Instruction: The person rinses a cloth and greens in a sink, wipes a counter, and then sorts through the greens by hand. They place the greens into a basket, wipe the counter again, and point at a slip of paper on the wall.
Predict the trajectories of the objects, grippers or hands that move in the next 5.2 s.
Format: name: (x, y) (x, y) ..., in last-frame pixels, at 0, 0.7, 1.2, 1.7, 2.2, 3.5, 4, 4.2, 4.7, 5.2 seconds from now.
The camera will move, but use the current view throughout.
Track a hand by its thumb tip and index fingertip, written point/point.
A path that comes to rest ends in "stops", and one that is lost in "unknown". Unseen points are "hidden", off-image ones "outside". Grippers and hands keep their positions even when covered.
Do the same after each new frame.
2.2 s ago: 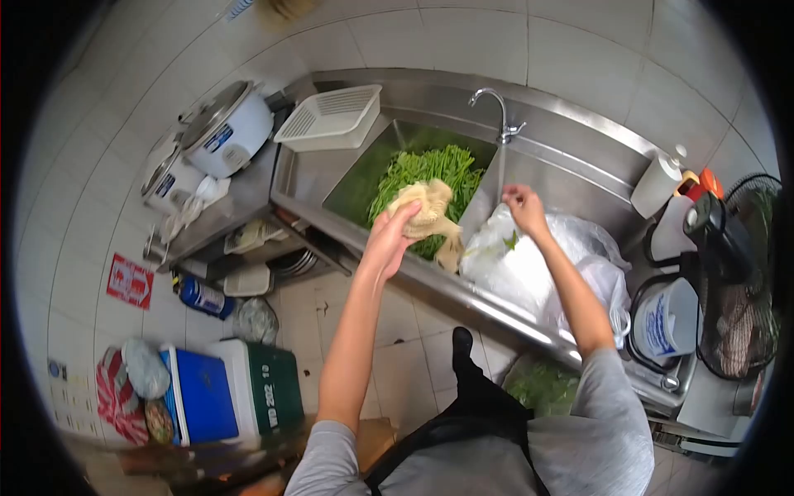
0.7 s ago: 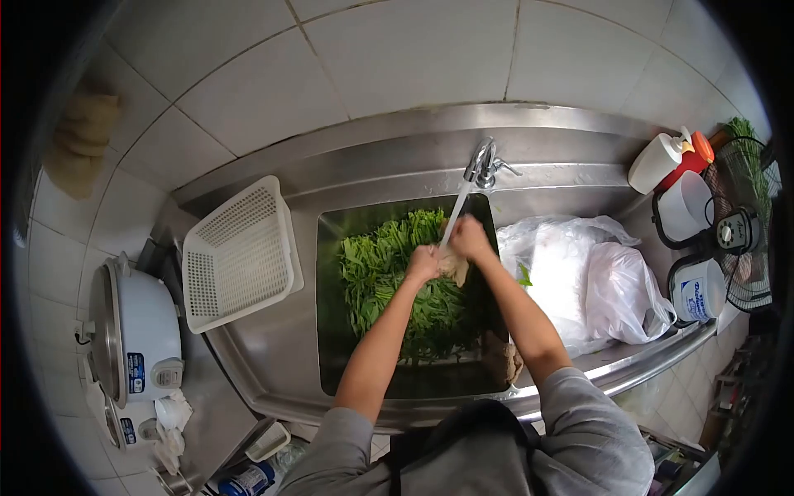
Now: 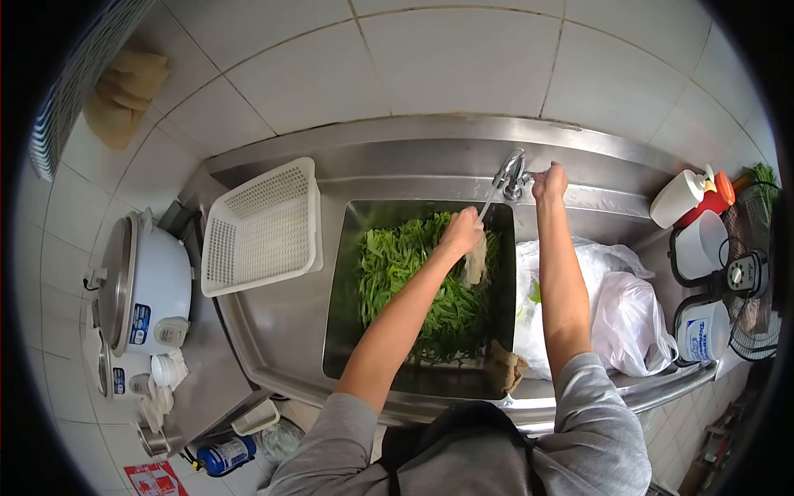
yellow cloth: (475, 257) (450, 265) hidden hidden hidden outside hidden hidden hidden hidden
left hand: (476, 230)/(473, 222) (433, 256)/(449, 260) (473, 331)/(471, 329) (454, 360)/(448, 358) (474, 346)/(471, 337) outside unknown
right hand: (551, 161)/(547, 160) (434, 260)/(439, 262) (440, 301)/(427, 284) (394, 318)/(413, 318) (430, 302)/(429, 297) outside unknown

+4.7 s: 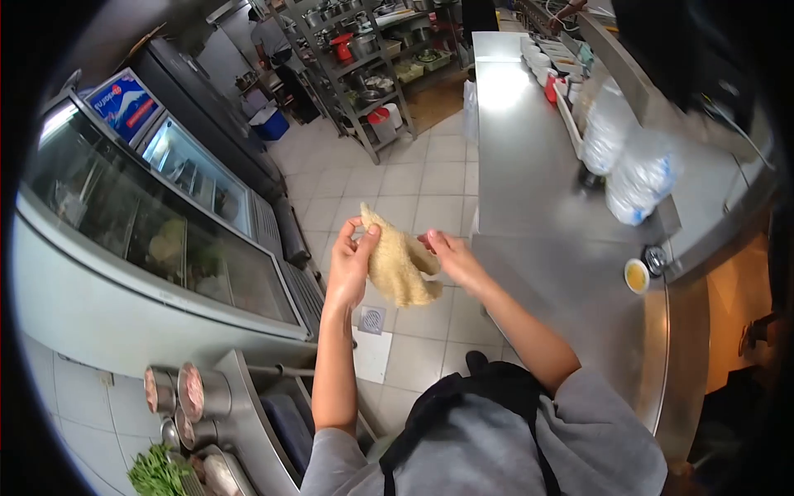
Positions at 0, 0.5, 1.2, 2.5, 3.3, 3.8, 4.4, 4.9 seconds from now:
yellow cloth: (397, 263) (393, 140) (497, 49) (545, 86) (490, 96) (526, 63) (550, 137) (550, 97)
left hand: (375, 227)/(373, 223) (383, 136)/(386, 132) (502, 45)/(508, 42) (532, 98)/(543, 100) (466, 111)/(479, 112) (518, 68)/(522, 68) (521, 161)/(537, 166) (538, 105)/(546, 106)
right hand: (429, 232)/(422, 240) (427, 154)/(428, 151) (506, 52)/(513, 50) (538, 105)/(547, 107) (466, 121)/(480, 118) (517, 74)/(525, 77) (531, 165)/(538, 175) (543, 108)/(552, 115)

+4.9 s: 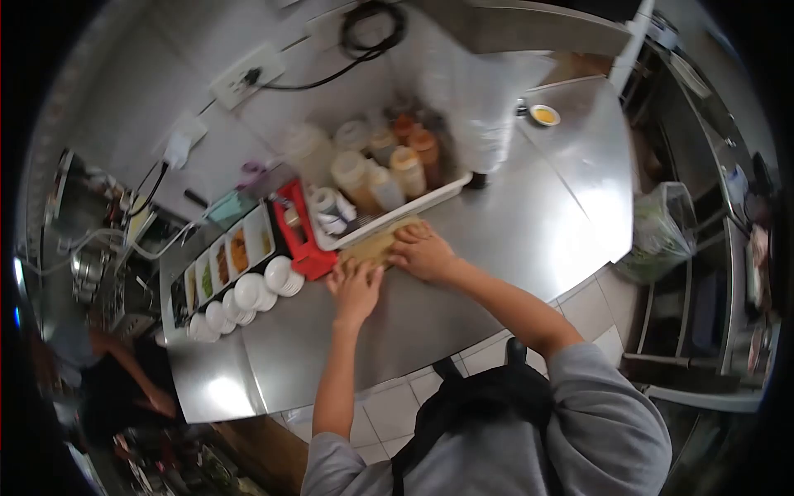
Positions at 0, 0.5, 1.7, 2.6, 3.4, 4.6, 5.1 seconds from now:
yellow cloth: (380, 244) (516, 228) hidden hidden hidden hidden hidden
bunch of leafy greens: hidden hidden hidden (708, 135) (707, 134) (718, 110) (708, 101)
left hand: (379, 274)/(367, 263) (643, 278)/(649, 274) (680, 108)/(679, 110) (674, 65)/(674, 66) (700, 109)/(701, 112) (713, 107)/(714, 109) (709, 104)/(710, 106)
right hand: (393, 259)/(394, 246) (677, 265)/(680, 255) (705, 119)/(703, 121) (707, 128)/(711, 142) (706, 130)/(706, 135) (718, 108)/(719, 112) (711, 99)/(712, 104)

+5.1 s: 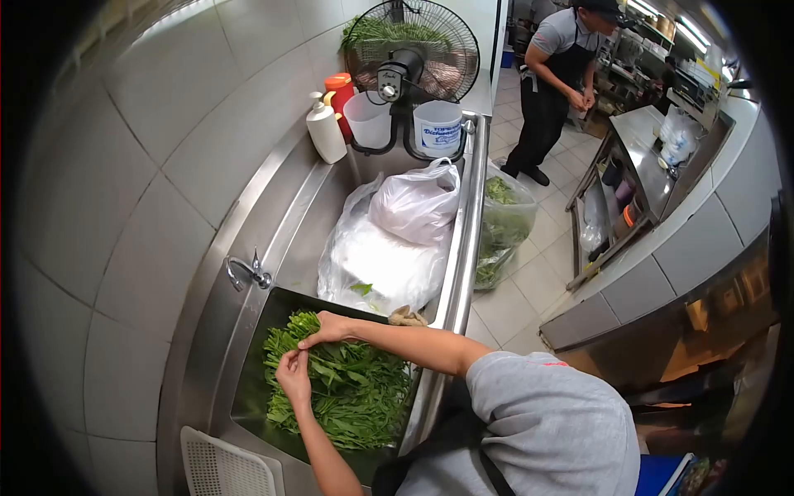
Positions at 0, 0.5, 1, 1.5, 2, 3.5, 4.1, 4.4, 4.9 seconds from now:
bunch of leafy greens: (325, 347) (314, 336) (334, 347) (325, 316) (309, 306) (314, 318) (308, 338) (308, 350) (358, 372)
left hand: (300, 352)/(298, 351) (288, 365)/(290, 367) (298, 376)/(305, 376) (322, 387)/(318, 387) (356, 378)/(365, 378) (266, 387)/(281, 392) (283, 382)/(293, 391) (294, 372)/(302, 376) (322, 408)/(331, 414)
right hand: (301, 349)/(299, 340) (291, 352)/(282, 344) (313, 362)/(305, 357) (308, 314)/(305, 311) (295, 297)/(290, 295) (281, 330)/(285, 323) (283, 353)/(276, 342) (294, 361)/(288, 351) (347, 388)/(339, 377)

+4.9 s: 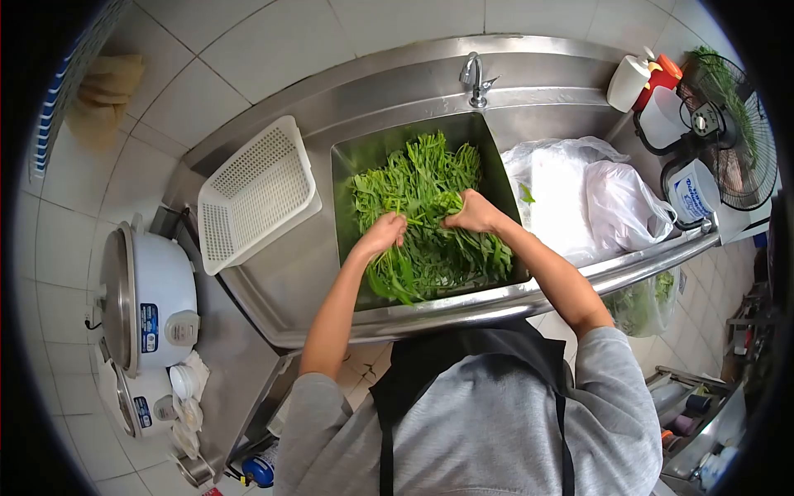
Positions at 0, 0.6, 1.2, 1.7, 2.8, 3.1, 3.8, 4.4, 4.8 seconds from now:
bunch of leafy greens: (464, 231) (470, 241) (494, 202) (462, 172) (480, 201) (486, 194) stops
left hand: (407, 217)/(405, 228) (409, 222)/(398, 226) (406, 189)/(399, 191) (431, 178)/(430, 188) (451, 208)/(440, 208) (450, 204)/(441, 210) (446, 202)/(433, 203) (447, 201)/(430, 201) (447, 203)/(434, 211)
right hand: (443, 229)/(448, 217) (449, 234)/(447, 220) (481, 183)/(482, 175) (438, 152)/(446, 154) (467, 179)/(462, 169) (461, 172)/(460, 167) (456, 159)/(463, 164) (457, 158)/(473, 156) (452, 163)/(470, 157)

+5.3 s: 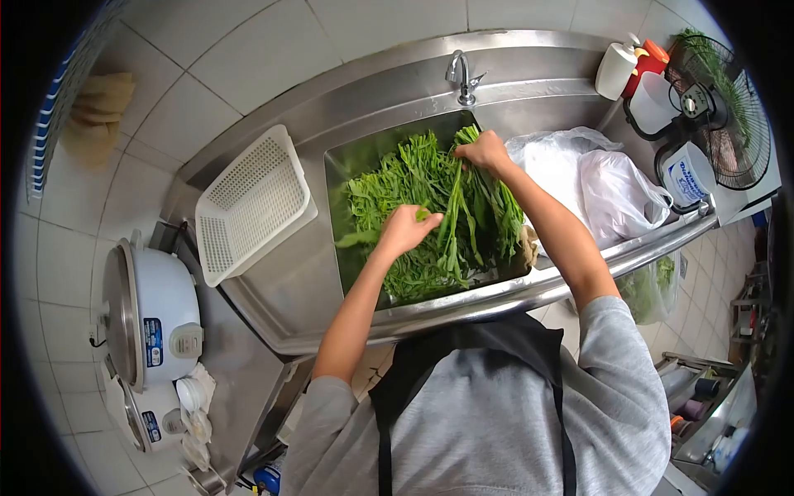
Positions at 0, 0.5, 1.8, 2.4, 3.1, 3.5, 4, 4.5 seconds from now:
bunch of leafy greens: (488, 186) (492, 188) (489, 178) (489, 178) (487, 183) (476, 221) (465, 205) (485, 182)
left hand: (439, 219)/(424, 225) (450, 210)/(451, 216) (375, 229)/(367, 237) (437, 222)/(423, 224) (409, 211)/(409, 218) (385, 209)/(389, 217) (441, 204)/(436, 202) (396, 194)/(397, 199)
right hand: (457, 155)/(473, 159) (462, 155)/(476, 150) (468, 143)/(479, 143) (465, 144)/(477, 141) (459, 149)/(473, 151) (445, 202)/(448, 200) (449, 192)/(440, 175) (464, 152)/(468, 153)

